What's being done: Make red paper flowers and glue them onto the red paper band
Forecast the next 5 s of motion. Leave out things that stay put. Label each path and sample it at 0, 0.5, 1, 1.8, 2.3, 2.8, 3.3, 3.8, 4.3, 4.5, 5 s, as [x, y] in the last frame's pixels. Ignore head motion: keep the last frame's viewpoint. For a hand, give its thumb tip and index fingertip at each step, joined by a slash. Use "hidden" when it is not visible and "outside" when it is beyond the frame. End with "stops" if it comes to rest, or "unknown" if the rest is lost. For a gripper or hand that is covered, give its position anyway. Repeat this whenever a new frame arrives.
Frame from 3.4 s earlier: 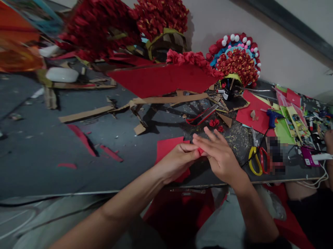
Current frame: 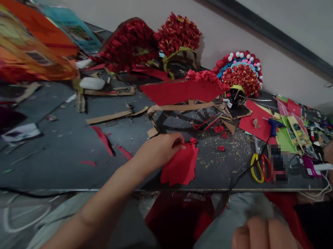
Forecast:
red paper square: [180, 163] [206, 153] [193, 147] [225, 151] [214, 158] [208, 159] [201, 161] [205, 163] [204, 152] [206, 152] hidden
left hand: [183, 144]/[183, 147] [200, 145]/[194, 139] [185, 146]/[179, 142] [207, 168]/[217, 165] [198, 147]/[203, 151] [210, 153]/[211, 157] [208, 163]/[209, 158] [211, 164]/[211, 166] [200, 156]/[207, 153] [200, 161]/[210, 161] [199, 171]/[210, 165]

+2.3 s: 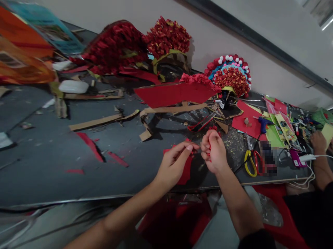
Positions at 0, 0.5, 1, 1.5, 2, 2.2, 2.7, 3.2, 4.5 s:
crumpled red paper flower: [188, 141] [188, 141] [188, 141] [188, 141] [188, 141] [188, 141] [188, 141] [188, 143] [207, 149]
red paper square: [209, 154] [204, 155] [198, 157] [202, 159] [200, 149] [201, 150] hidden hidden hidden
left hand: [194, 146]/[198, 150] [205, 151]/[206, 155] [204, 160]/[205, 156] [206, 162]/[206, 163] [195, 154]/[202, 151] [196, 160]/[206, 159] [195, 169]/[206, 163] [187, 142]/[183, 140] [201, 156]/[204, 153]
right hand: [214, 128]/[210, 137] [208, 140]/[207, 126] [193, 168]/[181, 139] [216, 154]/[191, 140] [202, 134]/[190, 142] [205, 132]/[193, 141] [228, 129]/[215, 153] [234, 130]/[222, 151] [218, 128]/[206, 141]

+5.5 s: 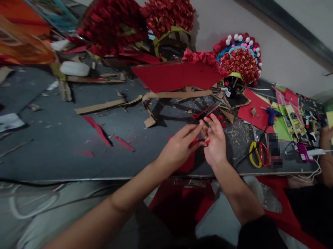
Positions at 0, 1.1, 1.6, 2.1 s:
red paper square: [185, 158] [185, 158] [185, 158] [184, 143]
left hand: [201, 140]/[207, 127] [204, 139]/[205, 147] [198, 143]/[197, 134] [182, 138]/[183, 130]
right hand: [207, 126]/[211, 115] [207, 159]/[188, 141] unknown

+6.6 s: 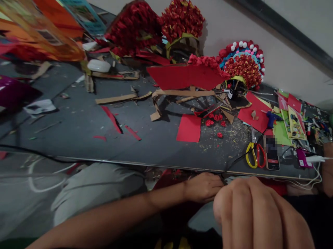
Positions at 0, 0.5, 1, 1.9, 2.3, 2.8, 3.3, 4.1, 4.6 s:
red paper square: hidden hidden [206, 141] [217, 146] [212, 149] [208, 144] [205, 136] [202, 138] [211, 130]
right hand: [214, 205]/[211, 221] [247, 194]/[248, 192] [205, 139]/[205, 135] [214, 137]/[226, 118] [214, 138]/[213, 126] [210, 133]/[202, 124] [206, 138]/[197, 127] [203, 140]/[194, 128] [252, 137]/[255, 137]

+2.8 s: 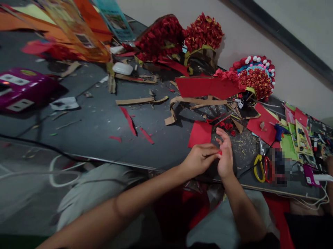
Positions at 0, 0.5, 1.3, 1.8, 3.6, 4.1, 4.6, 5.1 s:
red paper square: [220, 153] [216, 144] [214, 146] [221, 138] [221, 138] [221, 138] hidden hidden
yellow and red scissors: [262, 165] [262, 165] [262, 165] [261, 165] hidden [311, 147] hidden hidden
left hand: [222, 152]/[223, 157] [221, 144]/[216, 154] [221, 148]/[217, 153] [217, 145]/[217, 127] [202, 114]/[202, 107] [195, 107]/[197, 104] [223, 134]/[227, 127] [227, 146]/[228, 145]
right hand: [224, 143]/[216, 133] [218, 147]/[210, 135] [215, 148]/[208, 136] [261, 148]/[262, 148] unknown

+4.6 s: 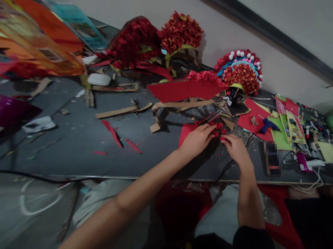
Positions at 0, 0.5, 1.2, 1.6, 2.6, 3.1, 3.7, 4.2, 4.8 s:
crumpled red paper flower: [222, 139] [220, 142] [221, 142] [222, 140] [218, 141] [218, 144] [216, 144] [218, 146] [231, 135]
left hand: [213, 135]/[217, 126] [216, 147]/[219, 144] [220, 145]/[222, 138] [205, 134]/[213, 131] [221, 140]/[220, 145] [218, 144]/[220, 148] [221, 143]/[221, 148] [222, 145]/[220, 152] [210, 132]/[215, 128]
right hand: [222, 141]/[219, 138] [216, 142]/[216, 150] [222, 143]/[217, 148] [228, 138]/[227, 130] [220, 143]/[213, 135] [218, 145]/[210, 144] [217, 148]/[212, 136] [222, 147]/[212, 140] [234, 133]/[230, 133]

